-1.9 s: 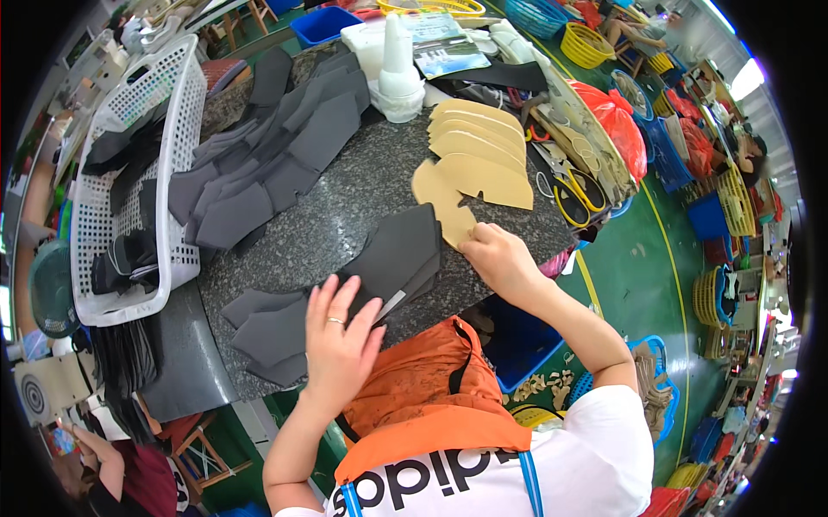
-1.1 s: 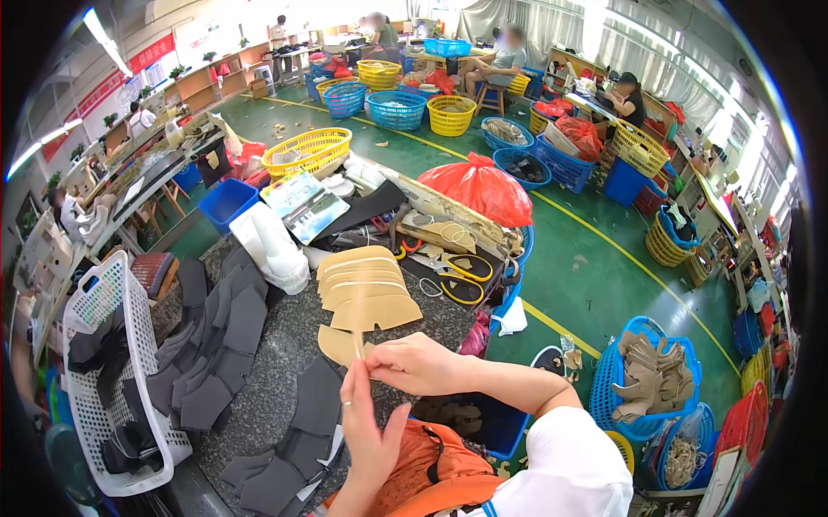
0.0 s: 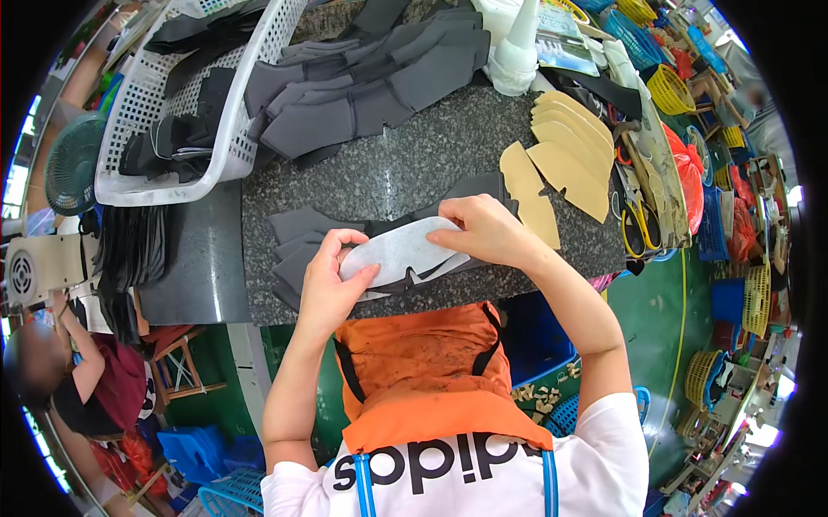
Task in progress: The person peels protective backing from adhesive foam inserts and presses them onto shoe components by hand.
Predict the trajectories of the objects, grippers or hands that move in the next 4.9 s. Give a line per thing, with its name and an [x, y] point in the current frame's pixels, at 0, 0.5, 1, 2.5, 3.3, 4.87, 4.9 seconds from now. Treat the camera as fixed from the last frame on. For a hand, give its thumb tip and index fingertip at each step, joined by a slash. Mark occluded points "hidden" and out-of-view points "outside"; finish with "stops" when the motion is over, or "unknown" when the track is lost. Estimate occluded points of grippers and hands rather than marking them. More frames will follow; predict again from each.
tan-backed white foam insert: [530, 194] [530, 194] [530, 189] [483, 330] [395, 253] hidden hidden
tan-backed white foam insert: hidden hidden hidden [529, 195] [529, 195] [564, 231] [552, 209]
dark gray shoe panel: [373, 106] [372, 88] [392, 240] [398, 221] [398, 221] hidden hidden
left hand: [376, 266]/[363, 237] [352, 123]/[382, 86] [401, 302]/[417, 257] [371, 260]/[405, 281] [373, 265]/[360, 234] [541, 299]/[534, 274] [527, 294]/[517, 289]
right hand: [434, 234]/[455, 232] [485, 232]/[503, 216] [542, 243]/[537, 238] [537, 319]/[535, 334] [427, 243]/[444, 233] [551, 290]/[550, 286] [547, 297]/[544, 295]

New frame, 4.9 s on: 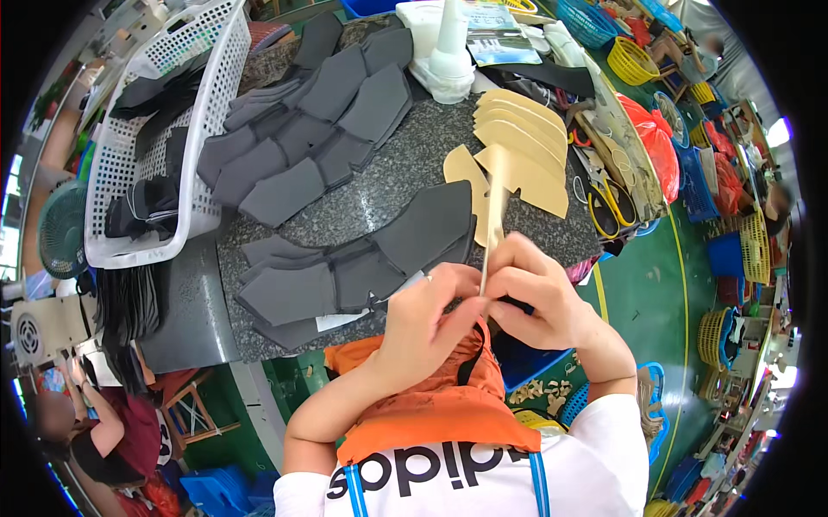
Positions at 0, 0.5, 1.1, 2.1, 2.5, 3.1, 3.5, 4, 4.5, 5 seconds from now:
tan-backed white foam insert: [494, 213] [437, 312] [374, 275] [369, 282] hidden hidden hidden hidden hidden hidden
tan-backed white foam insert: [468, 184] [468, 184] [468, 184] [470, 190] [478, 203] [509, 221] [374, 302] [278, 249] [341, 317] [367, 369]
dark gray shoe panel: [336, 155] [336, 155] [336, 155] [333, 224] [368, 265] [338, 269] stops
left hand: [480, 304]/[471, 300] [449, 363]/[436, 366] [345, 296]/[327, 257] [312, 249]/[328, 223] [357, 324]/[362, 290] [492, 278]/[476, 246] [292, 281]/[332, 278] [354, 294]/[363, 283] [269, 302]/[292, 314] [377, 359]/[362, 340]
right hand: [501, 303]/[495, 302] [444, 352]/[457, 353] [402, 257]/[411, 257] [499, 259]/[498, 257] [507, 228]/[505, 225] [489, 271]/[485, 263] [536, 251]/[536, 270] [381, 302]/[368, 286] [502, 210]/[496, 226] [387, 351]/[391, 324]

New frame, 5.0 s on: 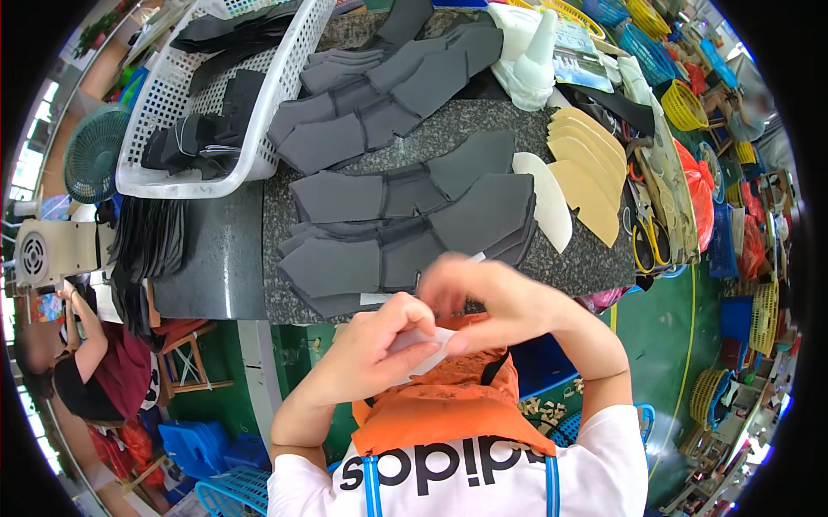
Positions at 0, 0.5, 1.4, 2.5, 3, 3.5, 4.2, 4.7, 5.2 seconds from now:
tan-backed white foam insert: [422, 349] [413, 254] [411, 252] [425, 253] stops
dark gray shoe panel: [408, 190] [408, 190] [408, 190] [408, 190] [411, 181] [427, 229] [431, 231] [327, 150] [407, 174]
left hand: [428, 340]/[418, 319] [384, 271]/[374, 243] [448, 309]/[443, 251] [443, 297]/[459, 256] [404, 198]/[397, 150] [418, 237]/[409, 196] [422, 280]/[435, 209] [257, 163]/[357, 148] [394, 271]/[410, 175]
right hand: [442, 335]/[449, 308] [449, 247]/[476, 246] [475, 251]/[477, 251] [497, 256]/[525, 272] [450, 306]/[438, 265] [547, 241]/[569, 222] [547, 240]/[567, 218] [562, 236]/[567, 226] [555, 262]/[557, 257]

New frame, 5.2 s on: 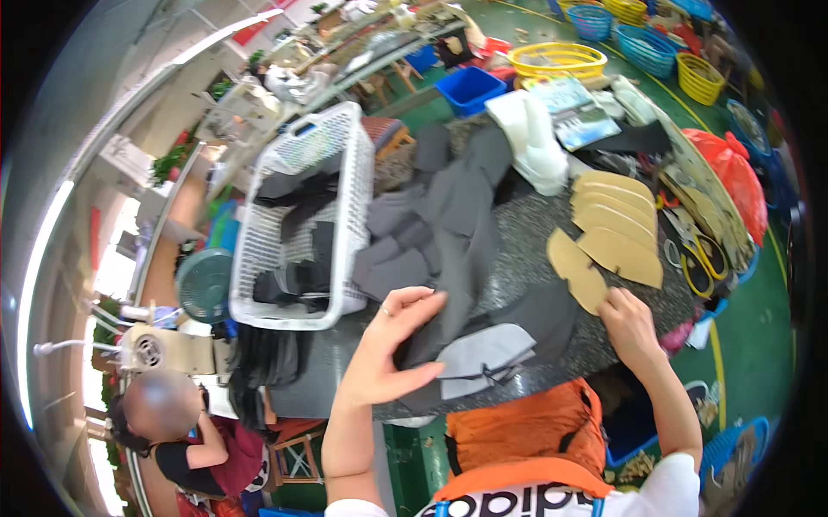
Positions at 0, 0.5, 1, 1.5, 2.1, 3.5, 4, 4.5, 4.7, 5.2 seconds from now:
tan-backed white foam insert: [577, 270] [576, 249] [617, 256] [580, 250] [508, 414] hidden hidden hidden hidden hidden
tan-backed white foam insert: hidden hidden hidden hidden [573, 258] [583, 247] [588, 271] [618, 289] [626, 279] [615, 287]
dark gray shoe panel: [450, 291] [488, 342] [488, 342] [488, 342] [488, 342] hidden hidden hidden hidden hidden
dark gray shoe panel: hidden [432, 243] [432, 243] [432, 243] [432, 243] [470, 345] stops
left hand: [440, 370]/[438, 299] [564, 367]/[553, 302] [589, 268]/[584, 242] [549, 256]/[576, 231] [513, 436]/[523, 395] [466, 372]/[476, 340] [547, 394]/[552, 355] [599, 320]/[595, 302] [605, 308]/[601, 289] [595, 311]/[608, 289]
right hand: [606, 321]/[606, 316] [596, 293]/[596, 285] [630, 276]/[628, 281] [583, 306]/[599, 276] [543, 399]/[550, 391] [584, 285]/[583, 281] [598, 336]/[599, 331] [600, 334]/[596, 329] [643, 290]/[635, 293] [649, 224]/[643, 229]

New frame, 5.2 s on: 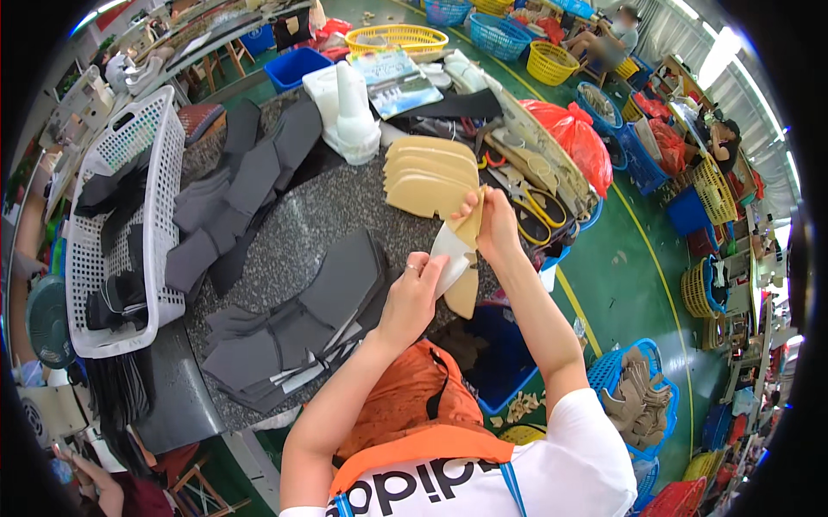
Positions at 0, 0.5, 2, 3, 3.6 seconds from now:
tan-backed white foam insert: [450, 252] [417, 271] [327, 330] hidden hidden
tan-backed white foam insert: [462, 292] [462, 292] [476, 262] [383, 217] [314, 392]
dark gray shoe panel: [226, 229] [226, 229] [252, 246] [297, 326] [276, 330]
left hand: [431, 279]/[442, 255] [397, 307]/[411, 278] [259, 249]/[268, 225] [348, 354]/[301, 306] [259, 384]/[287, 389]
right hand: [483, 189]/[476, 194] [542, 180]/[541, 174] [481, 317]/[472, 294] [405, 266]/[405, 261] [439, 337]/[444, 337]

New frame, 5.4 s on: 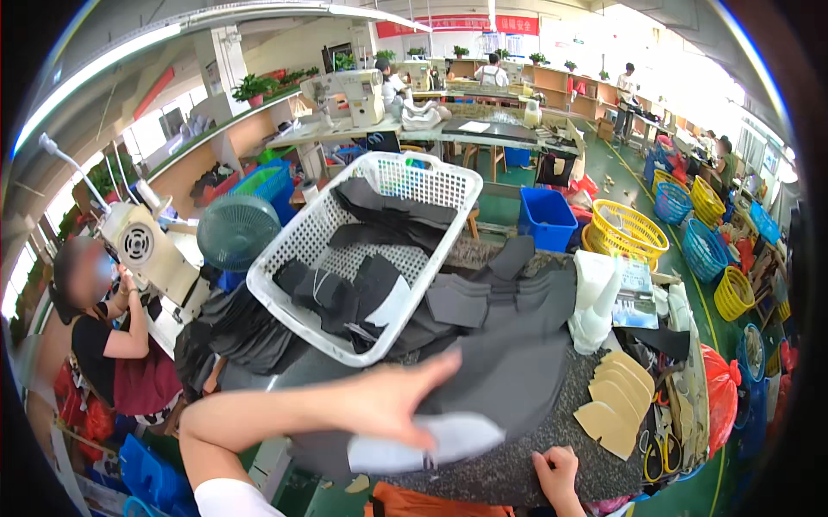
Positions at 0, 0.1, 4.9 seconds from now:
tan-backed white foam insert: [427, 442] [415, 321] hidden
stack of dark gray shoe panels: [440, 407] [442, 278] [386, 208]
left hand: [431, 446]/[441, 376] [414, 322]/[423, 248] [418, 454]/[455, 403]
right hand: [533, 458]/[544, 467] [534, 459]/[545, 471] [646, 453]/[646, 446]

